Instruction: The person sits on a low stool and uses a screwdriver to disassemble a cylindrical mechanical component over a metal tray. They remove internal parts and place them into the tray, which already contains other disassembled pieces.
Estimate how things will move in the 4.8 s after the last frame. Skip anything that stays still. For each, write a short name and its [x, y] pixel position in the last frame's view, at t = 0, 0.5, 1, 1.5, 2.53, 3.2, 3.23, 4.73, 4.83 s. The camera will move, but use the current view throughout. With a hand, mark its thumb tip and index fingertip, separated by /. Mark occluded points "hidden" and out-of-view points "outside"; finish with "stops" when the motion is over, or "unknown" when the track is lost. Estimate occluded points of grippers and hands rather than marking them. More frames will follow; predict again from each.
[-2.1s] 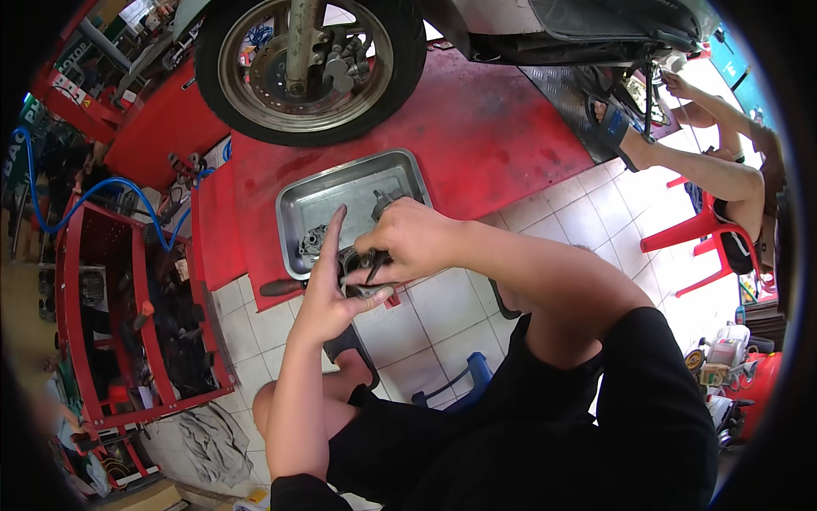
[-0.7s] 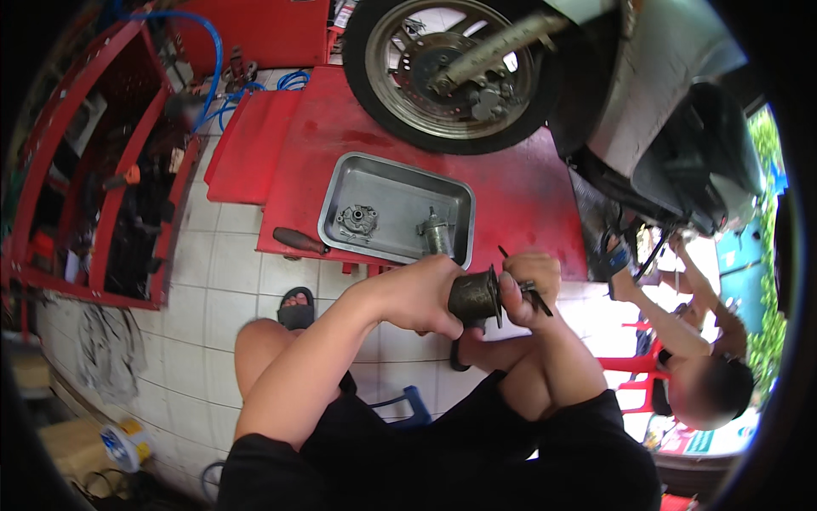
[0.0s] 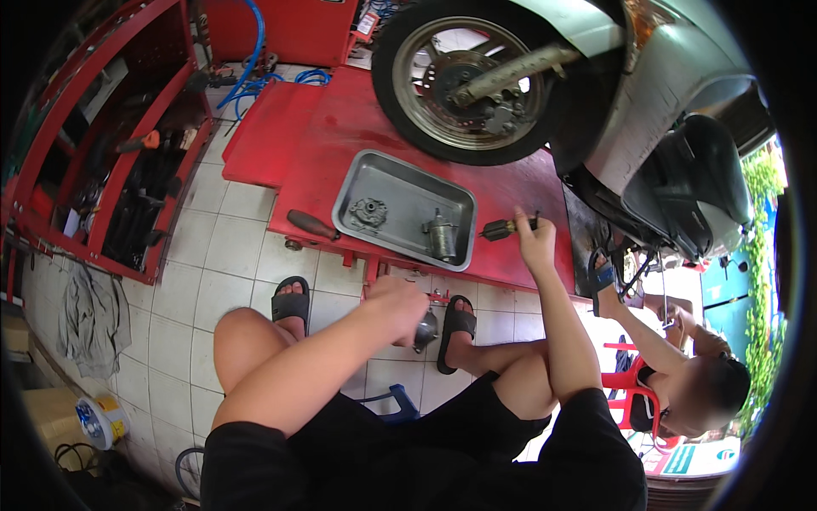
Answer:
long black screwdriver: [535, 222] hidden hidden hidden [401, 158] hidden hidden [565, 253] [565, 251]
dark cylindrical motor housing: [425, 331] [411, 316] [406, 321] [412, 324] hidden [417, 327] [419, 327] hidden hidden
motor armature with shaft: [498, 230] [378, 180] [369, 183] [370, 182] [367, 180] [370, 195] [370, 195] hidden hidden
left hand: [391, 334]/[395, 321] [384, 323]/[389, 305] [383, 323]/[386, 303] [387, 325]/[389, 303] [393, 324]/[393, 303] [386, 330]/[391, 312] [387, 327]/[392, 311] [375, 211]/[376, 173] [374, 213]/[374, 174]
right hand: [519, 207]/[517, 224] [391, 169]/[410, 168] [382, 172]/[406, 170] [383, 170]/[412, 169] [388, 162]/[408, 168] [387, 182]/[401, 181] [388, 182]/[400, 181] [561, 231]/[563, 225] [560, 230]/[563, 224]

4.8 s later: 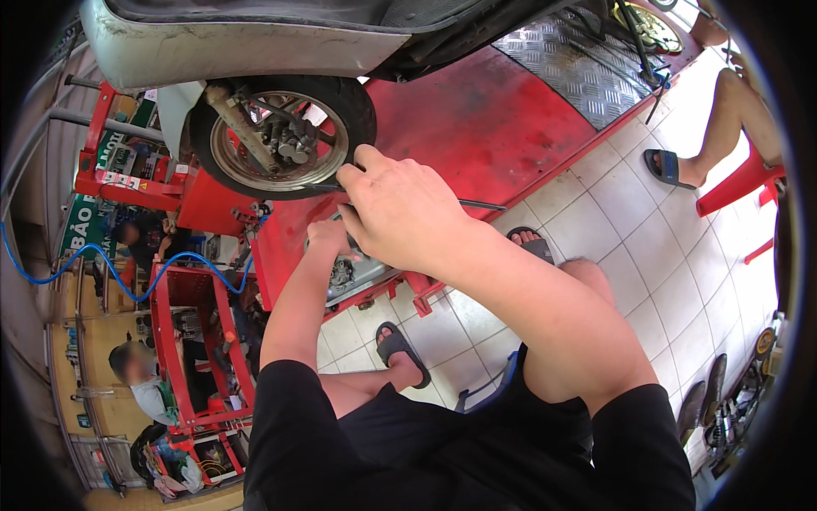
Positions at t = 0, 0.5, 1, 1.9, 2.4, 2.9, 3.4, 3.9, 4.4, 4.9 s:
long black screwdriver: [408, 195] [387, 204] [327, 204] [339, 236] [359, 277] [342, 238] [341, 238] [358, 257] stops
dark cylindrical motor housing: hidden [338, 234] [324, 247] stops
left hand: [356, 261]/[336, 235] [351, 252]/[324, 231] [362, 278]/[336, 263] [442, 357]/[433, 337] [442, 366]/[433, 347] [443, 366]/[434, 347] unknown
right hand: [354, 209]/[363, 189] [338, 220]/[345, 200] [343, 219]/[340, 204] [328, 229]/[347, 232] [344, 274]/[370, 272] [332, 238]/[351, 246] [342, 218]/[353, 229] [348, 255]/[359, 246] [351, 260]/[361, 250] [351, 262]/[362, 253]

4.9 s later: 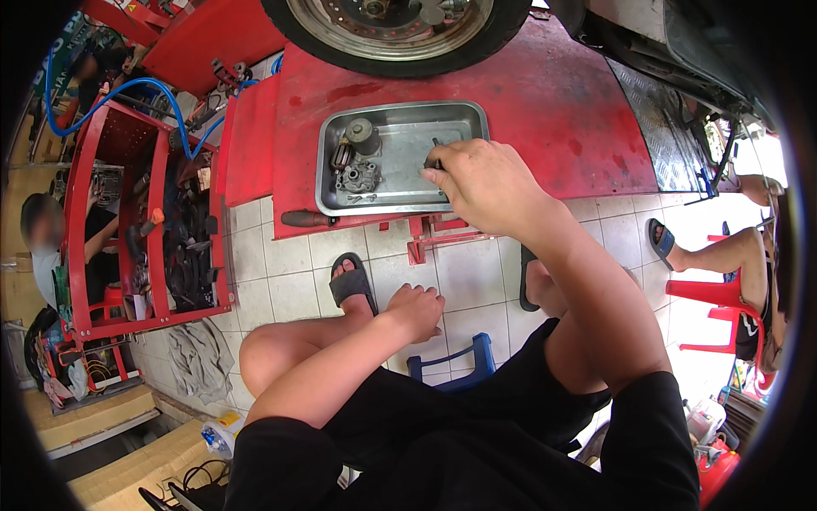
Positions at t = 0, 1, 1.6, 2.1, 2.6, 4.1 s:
long black screwdriver: [438, 169] [409, 181] [384, 198] [396, 184] [406, 168] [517, 85]
left hand: [437, 334]/[431, 308] [438, 335]/[432, 309] [440, 336]/[436, 310] [440, 338]/[436, 310] [438, 337]/[435, 312] [440, 290]/[436, 261]
right hand: [435, 174]/[442, 169] [403, 192]/[409, 183] [385, 210]/[384, 196] [396, 195]/[398, 185] [402, 182]/[408, 166] [498, 74]/[510, 87]

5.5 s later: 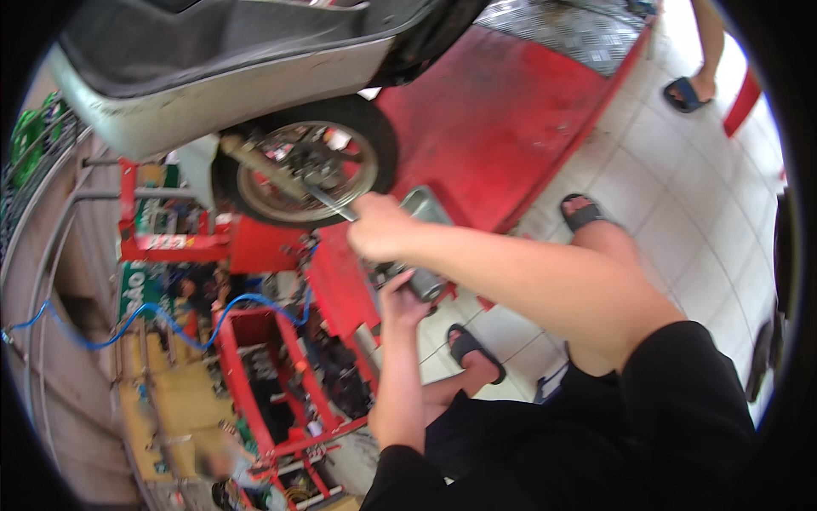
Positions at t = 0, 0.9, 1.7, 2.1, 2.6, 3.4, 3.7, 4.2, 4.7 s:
long black screwdriver: [342, 211] [385, 287] [351, 269] [399, 301] [409, 302] [412, 303] [412, 304] [414, 306] [404, 314]
gray metal starter motor: [419, 280] [354, 298] [360, 296] [367, 292] [370, 295] [371, 295] [372, 294] [373, 294] [365, 295]
left hand: [408, 272]/[417, 251] [329, 293]/[346, 272] [334, 292]/[356, 270] [342, 285]/[360, 267] [344, 286]/[362, 266] [348, 288]/[367, 266] [348, 289]/[367, 266] [353, 290]/[368, 265] [344, 293]/[361, 261]
right hand: [356, 225]/[355, 222] [399, 286]/[417, 297] [364, 252]/[340, 265] [382, 294]/[385, 289] [401, 295]/[407, 310] [400, 293]/[405, 311] [400, 294]/[406, 312] [401, 296]/[408, 313] [397, 301]/[398, 318]

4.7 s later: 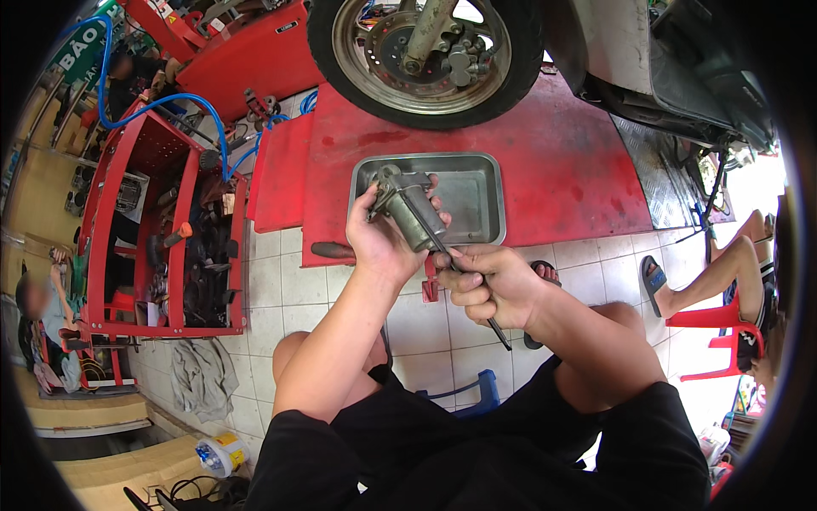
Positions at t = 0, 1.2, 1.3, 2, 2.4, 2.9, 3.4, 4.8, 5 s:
long black screwdriver: [454, 266] [445, 270] [445, 271] [438, 269] [425, 266] [459, 270] [476, 262] [491, 264] [491, 260]
gray metal starter motor: [411, 210] [408, 207] [409, 206] [392, 207] [384, 204] [416, 209] [448, 205] [456, 209] [457, 206]
left hand: [373, 186]/[420, 169] [382, 176]/[417, 171] [385, 176]/[420, 171] [387, 185]/[400, 179] [372, 173]/[386, 172] [393, 173]/[423, 183] [430, 165]/[453, 178] [441, 168]/[467, 184] [444, 165]/[471, 181]
right hand: [454, 246]/[444, 265] [440, 278]/[415, 265] [443, 279]/[424, 267] [427, 261]/[421, 265] [436, 290]/[419, 276] [457, 302]/[455, 293] [478, 284]/[470, 278] [490, 287]/[482, 281] [495, 281]/[481, 276]

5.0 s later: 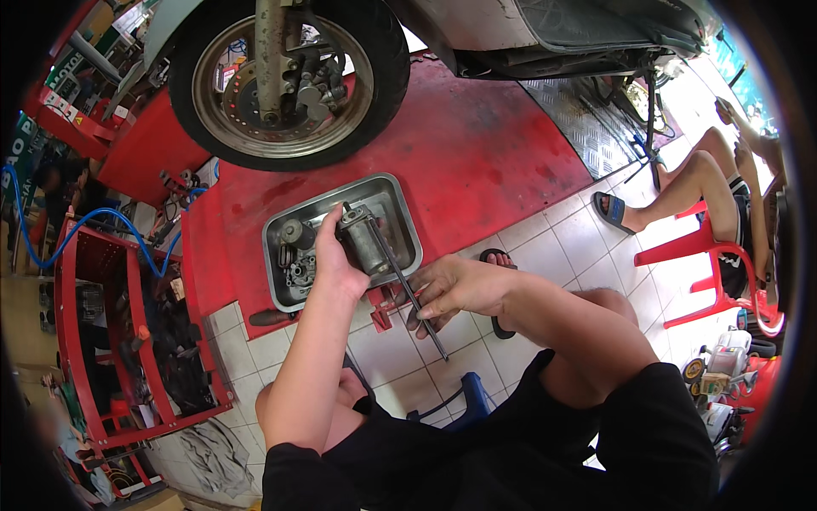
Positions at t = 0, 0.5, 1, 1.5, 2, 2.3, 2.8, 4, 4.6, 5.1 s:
long black screwdriver: [408, 290] [409, 285] [405, 291] [402, 297] [405, 293] [407, 289] [408, 290] [421, 305] [424, 291] [395, 224]
gray metal starter motor: [364, 241] [364, 243] [367, 245] [368, 247] [364, 243] [364, 243] [365, 243] [370, 248] [341, 249] [261, 262]
left hand: [336, 205]/[370, 210] [335, 206]/[368, 212] [341, 207]/[373, 212] [344, 208]/[375, 215] [341, 207]/[372, 213] [339, 207]/[371, 213] [341, 206]/[372, 214] [352, 207]/[372, 217] [310, 219]/[337, 219] [212, 253]/[243, 234]
right hand: [416, 313]/[406, 307] [414, 309]/[407, 304] [416, 312]/[405, 308] [409, 319]/[400, 315] [411, 318]/[404, 316] [412, 318]/[404, 311] [412, 319]/[403, 307] [409, 323]/[414, 316] [407, 289]/[404, 276] [420, 243]/[410, 223]

